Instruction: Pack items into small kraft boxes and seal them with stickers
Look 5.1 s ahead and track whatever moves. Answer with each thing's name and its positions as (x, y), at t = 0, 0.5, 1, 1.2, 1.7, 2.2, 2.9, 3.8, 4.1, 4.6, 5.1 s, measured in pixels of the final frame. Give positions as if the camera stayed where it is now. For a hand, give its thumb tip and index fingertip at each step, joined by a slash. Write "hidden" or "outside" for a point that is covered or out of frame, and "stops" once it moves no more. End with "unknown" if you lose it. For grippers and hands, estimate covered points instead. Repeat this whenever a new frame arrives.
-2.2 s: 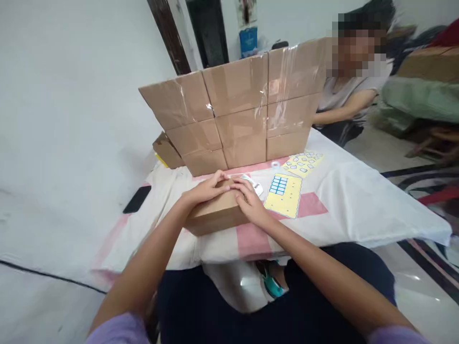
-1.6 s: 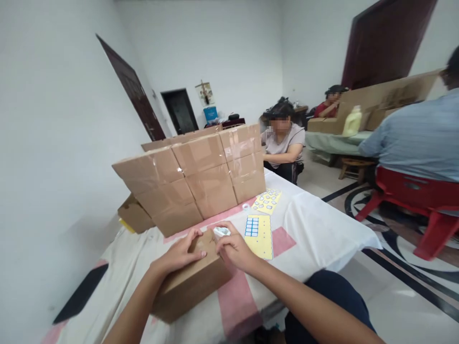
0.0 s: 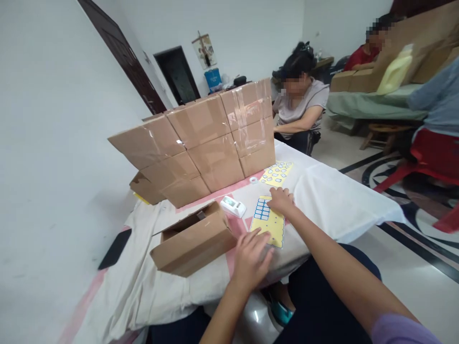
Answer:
small kraft box: (194, 241) (201, 248) (201, 246) (203, 245) (202, 243) (203, 244) (207, 231) (202, 239) stops
left hand: (269, 251)/(270, 237) (204, 216)/(204, 219) (207, 218)/(206, 216) (206, 217)/(206, 219) (209, 217)/(206, 219) (213, 234)/(211, 221) (215, 233)/(211, 220) (214, 235)/(211, 219) (214, 236)/(212, 221) stops
right hand: (271, 203)/(270, 194) (221, 208)/(212, 197) (219, 218)/(211, 210) (219, 218)/(212, 211) (221, 219)/(214, 215) (221, 219)/(214, 215) (226, 221)/(216, 214) (257, 214)/(253, 206) (262, 213)/(257, 206) (261, 215)/(259, 200) (262, 199)/(261, 195)

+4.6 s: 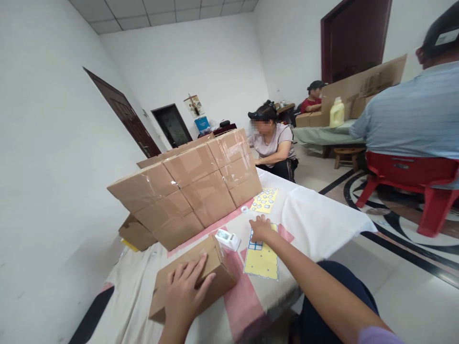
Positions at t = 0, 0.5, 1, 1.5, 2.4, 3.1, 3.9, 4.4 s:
yellow sheet of blue-bordered labels: (262, 254) (255, 251) (257, 245) (252, 239) (263, 234) (262, 231) (270, 233) (270, 233)
left hand: (211, 273)/(206, 254) (211, 271)/(207, 256) (259, 256)/(255, 243) (264, 239)/(253, 226) (257, 232)/(258, 229) (250, 234)/(253, 237) (217, 251)/(217, 252) (157, 266)/(153, 273)
right hand: (254, 243)/(251, 227) (252, 226)/(251, 222) (257, 226)/(254, 223) (258, 230)/(264, 230) (266, 227)/(271, 231) (275, 217)/(279, 218) (240, 229)/(243, 233) (225, 250)/(221, 252)

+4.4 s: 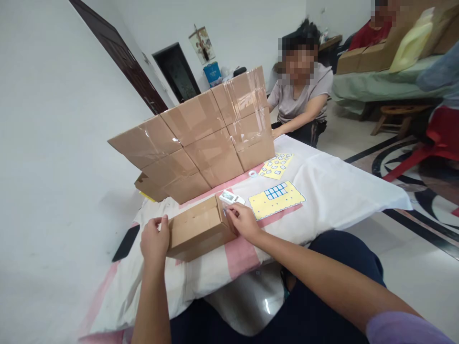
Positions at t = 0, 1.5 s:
left hand: (166, 216)/(164, 221) (173, 215)/(174, 226)
right hand: (229, 210)/(225, 212) (235, 228)/(225, 220)

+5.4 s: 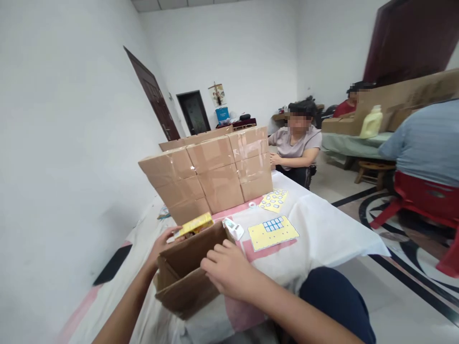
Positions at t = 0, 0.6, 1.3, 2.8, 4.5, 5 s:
small kraft box: (194, 272) (189, 287) (198, 277) (203, 271) (205, 265) (201, 270)
yellow snack box: (191, 227) (187, 235) (202, 250) (211, 251) (203, 256) (203, 256)
left hand: (185, 235)/(181, 229) (155, 254)/(155, 242) (184, 269)/(187, 255) (199, 265)/(196, 259) unknown
right hand: (210, 273)/(211, 270) (208, 274)/(208, 273) (210, 266)/(214, 268) (217, 266)/(218, 268) (216, 262)/(219, 265) (214, 265)/(217, 269)

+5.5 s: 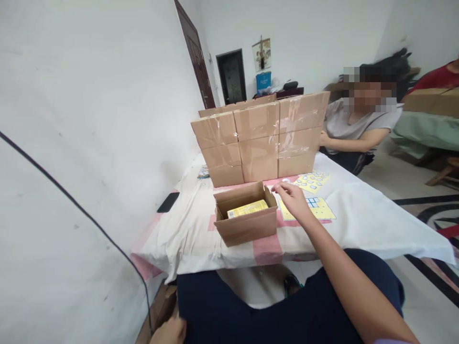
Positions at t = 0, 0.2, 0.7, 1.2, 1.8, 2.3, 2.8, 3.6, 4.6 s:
small kraft box: (246, 216) (245, 214) (242, 210) (244, 213) (234, 213) (232, 213) stops
right hand: (275, 186)/(272, 192) (270, 190)/(265, 200) (263, 203)/(263, 183) (265, 200)/(260, 195) (268, 201)/(268, 194) (269, 198)/(271, 200) unknown

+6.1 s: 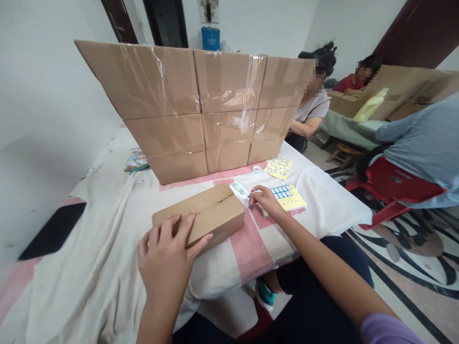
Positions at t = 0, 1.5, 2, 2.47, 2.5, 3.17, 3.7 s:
small kraft box: (201, 220) (199, 211) (201, 213) (212, 223) (212, 222) (226, 233) (211, 226)
left hand: (205, 231)/(191, 214) (200, 229)/(193, 209) (201, 229)/(192, 210) (200, 232)/(194, 211) (200, 232)/(194, 211) (262, 223)/(256, 228) (190, 216)/(187, 221)
right hand: (250, 195)/(252, 193) (250, 196)/(255, 195) (253, 197)/(257, 196) (269, 192)/(269, 189) (269, 192)/(269, 189) (265, 224)/(260, 224) (224, 207)/(211, 201)

